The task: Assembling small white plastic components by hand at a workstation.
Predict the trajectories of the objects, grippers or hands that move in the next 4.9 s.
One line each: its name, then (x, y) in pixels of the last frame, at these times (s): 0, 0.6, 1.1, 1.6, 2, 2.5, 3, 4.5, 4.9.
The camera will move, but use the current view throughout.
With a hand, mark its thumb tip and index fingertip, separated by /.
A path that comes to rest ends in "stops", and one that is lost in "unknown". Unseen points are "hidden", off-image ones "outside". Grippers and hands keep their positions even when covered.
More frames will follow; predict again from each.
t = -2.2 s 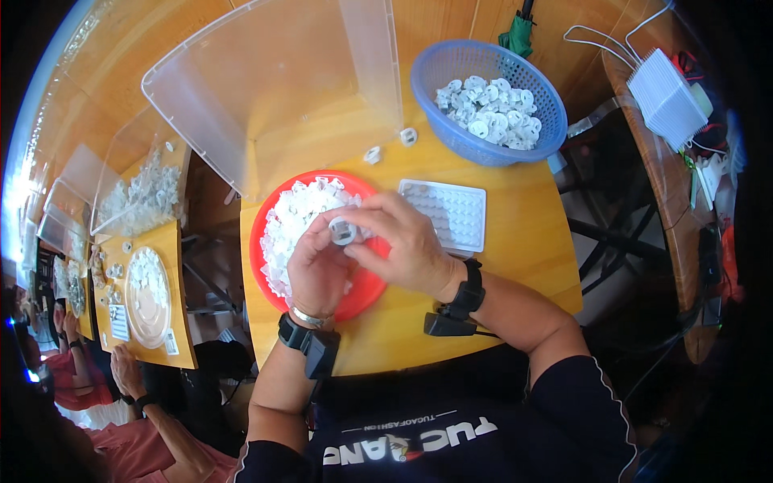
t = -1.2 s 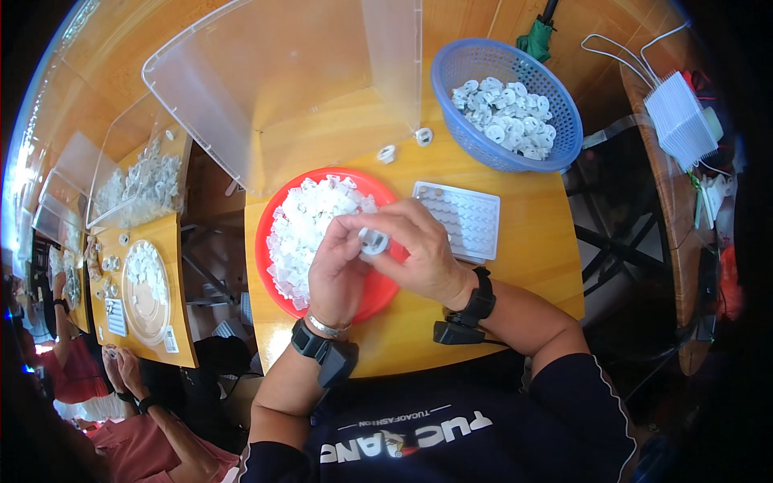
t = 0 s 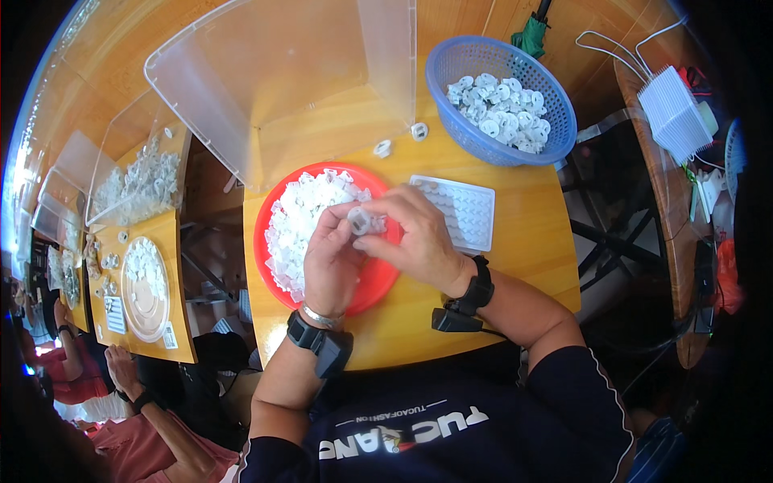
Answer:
round white plastic housing: (361, 221) (314, 206) (332, 217) (350, 224) (355, 229) (358, 232) (356, 231) (375, 237) (378, 238)
left hand: (341, 220)/(358, 205) (288, 209)/(308, 195) (312, 216)/(332, 205) (331, 223)/(350, 212) (335, 228)/(358, 218) (337, 229)/(360, 220) (334, 230)/(357, 220) (359, 226)/(375, 224) (363, 229)/(380, 224)
right hand: (366, 239)/(372, 209) (379, 234)/(380, 236) (426, 190)/(430, 191) (419, 192)/(426, 192) (413, 195)/(427, 194) (419, 189)/(429, 192) (419, 209)/(423, 205) (388, 232)/(390, 229) (386, 233)/(393, 226)

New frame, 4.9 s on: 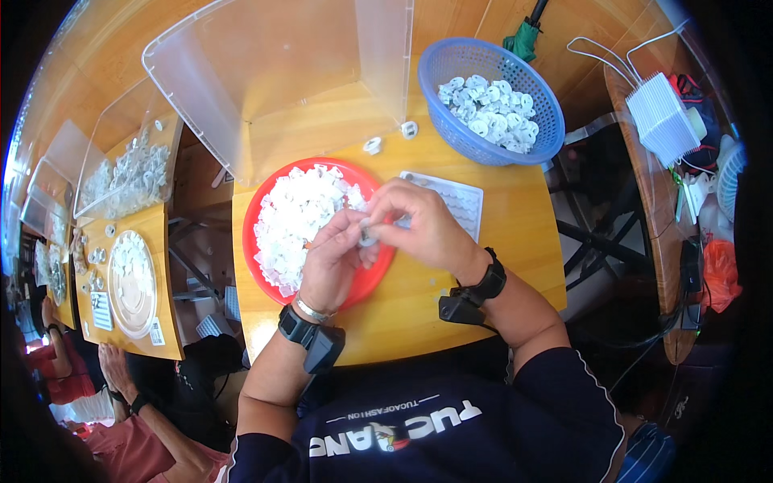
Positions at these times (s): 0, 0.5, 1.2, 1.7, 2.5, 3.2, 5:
round white plastic housing: (367, 233) (354, 225) (326, 212) (335, 215) (367, 233) stops
left hand: (353, 224)/(370, 220) (332, 217)/(357, 215) (301, 206)/(329, 201) (312, 209)/(335, 204) (347, 223)/(368, 219) stops
right hand: (375, 229)/(382, 222) (388, 201)/(393, 201) (424, 193)/(427, 191) (403, 216)/(407, 212) (380, 223)/(381, 218) (381, 221)/(380, 219) unknown

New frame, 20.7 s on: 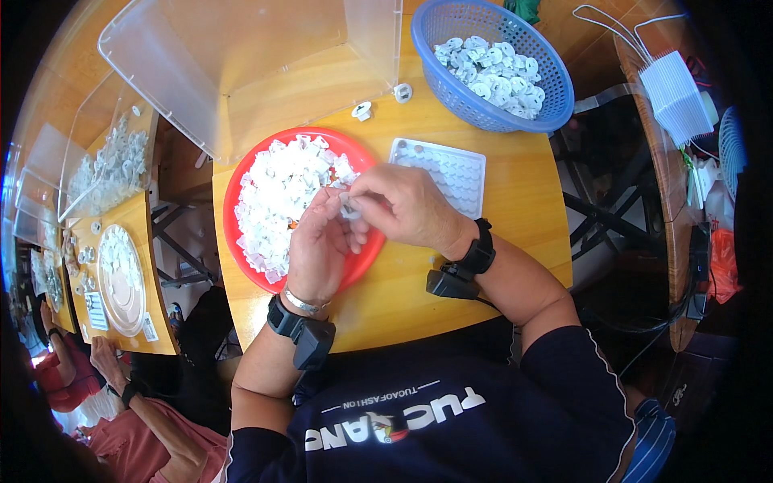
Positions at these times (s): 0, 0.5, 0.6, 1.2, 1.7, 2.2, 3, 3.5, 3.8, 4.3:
round white plastic housing: hidden (350, 208) (350, 208) (349, 208) (350, 208) (350, 208) (346, 205) (333, 215) (343, 214) (350, 212)

